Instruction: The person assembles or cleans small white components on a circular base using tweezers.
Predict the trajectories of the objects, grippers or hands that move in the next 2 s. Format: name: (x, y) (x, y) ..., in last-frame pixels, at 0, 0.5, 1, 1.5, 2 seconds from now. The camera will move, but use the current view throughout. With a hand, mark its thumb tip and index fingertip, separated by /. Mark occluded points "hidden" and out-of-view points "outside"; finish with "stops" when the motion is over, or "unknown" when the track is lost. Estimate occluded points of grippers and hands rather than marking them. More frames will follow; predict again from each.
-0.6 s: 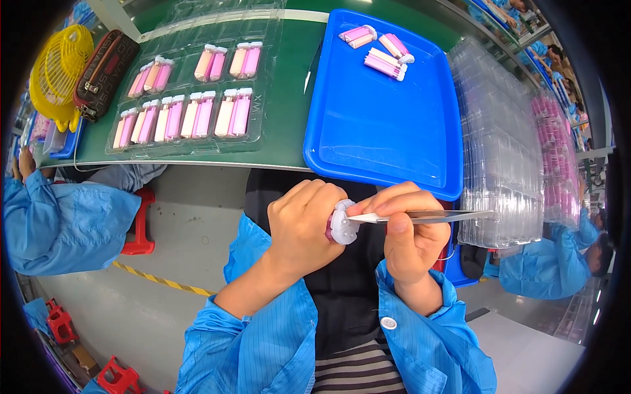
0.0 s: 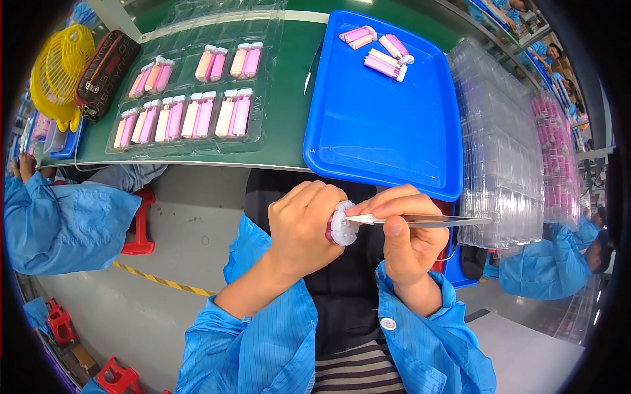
left hand: (347, 209)/(341, 205) (345, 205)/(337, 202) (345, 206)/(336, 201) (347, 210)/(337, 202) (347, 194)/(335, 197)
right hand: (388, 219)/(376, 210) (394, 223)/(381, 207) (369, 220)/(370, 207) (361, 223)/(365, 211) (382, 223)/(382, 207)

